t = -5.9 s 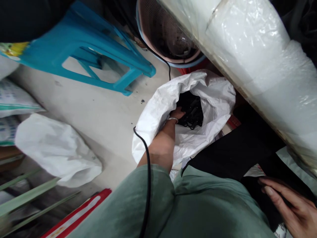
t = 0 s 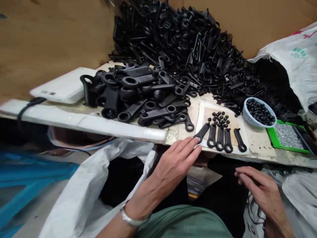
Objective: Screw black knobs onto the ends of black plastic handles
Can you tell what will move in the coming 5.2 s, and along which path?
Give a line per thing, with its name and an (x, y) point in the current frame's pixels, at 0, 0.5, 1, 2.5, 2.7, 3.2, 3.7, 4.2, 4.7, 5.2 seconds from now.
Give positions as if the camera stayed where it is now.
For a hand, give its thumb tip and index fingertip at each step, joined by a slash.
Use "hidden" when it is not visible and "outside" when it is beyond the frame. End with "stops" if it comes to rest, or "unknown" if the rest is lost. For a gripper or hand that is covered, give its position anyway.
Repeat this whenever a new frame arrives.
left hand: (191, 154)/(201, 148) (197, 144)/(204, 141) (199, 143)/(207, 140) (240, 154)/(245, 144) (240, 156)/(246, 146) (241, 155)/(246, 145) (233, 156)/(236, 146) (233, 154)/(234, 146) (228, 152)/(233, 146) (230, 151)/(234, 143)
right hand: (241, 176)/(235, 174) (249, 148)/(247, 145) (240, 150)/(239, 145) (246, 131)/(242, 129) (242, 132)/(239, 132) (243, 132)/(241, 134) (243, 119)/(239, 120) (237, 117)/(236, 117) (243, 128)/(238, 122) (237, 130)/(231, 128)

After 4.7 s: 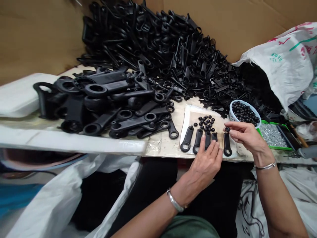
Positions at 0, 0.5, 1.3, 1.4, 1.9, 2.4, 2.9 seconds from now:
small black knob: hidden (221, 132) (216, 133) (216, 133) (214, 137) (221, 134) (219, 134)
right hand: (228, 132)/(223, 126) (223, 134)/(218, 132) (218, 135)/(217, 136) (218, 136)/(215, 133) (219, 139)/(213, 139) (221, 134)/(217, 132) (219, 135)/(217, 132)

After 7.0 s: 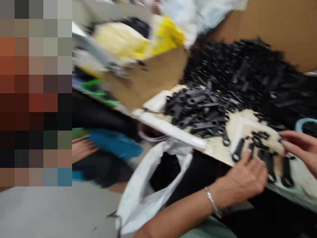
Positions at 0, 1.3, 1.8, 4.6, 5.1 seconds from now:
right hand: (280, 139)/(277, 136) (266, 151)/(264, 150) (273, 149)/(266, 144) (291, 149)/(285, 146) (269, 142)/(263, 140)

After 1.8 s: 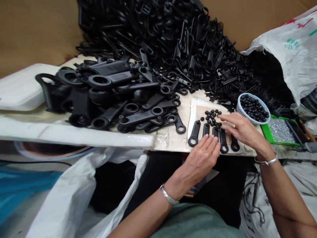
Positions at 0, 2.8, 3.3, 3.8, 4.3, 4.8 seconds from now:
small black knob: hidden hidden (217, 116) (222, 122) (207, 128) (205, 129)
right hand: (222, 124)/(217, 121) (234, 120)/(230, 118) (219, 118)/(215, 117) (221, 124)/(225, 124) (206, 129)/(210, 130) (209, 127)/(208, 131)

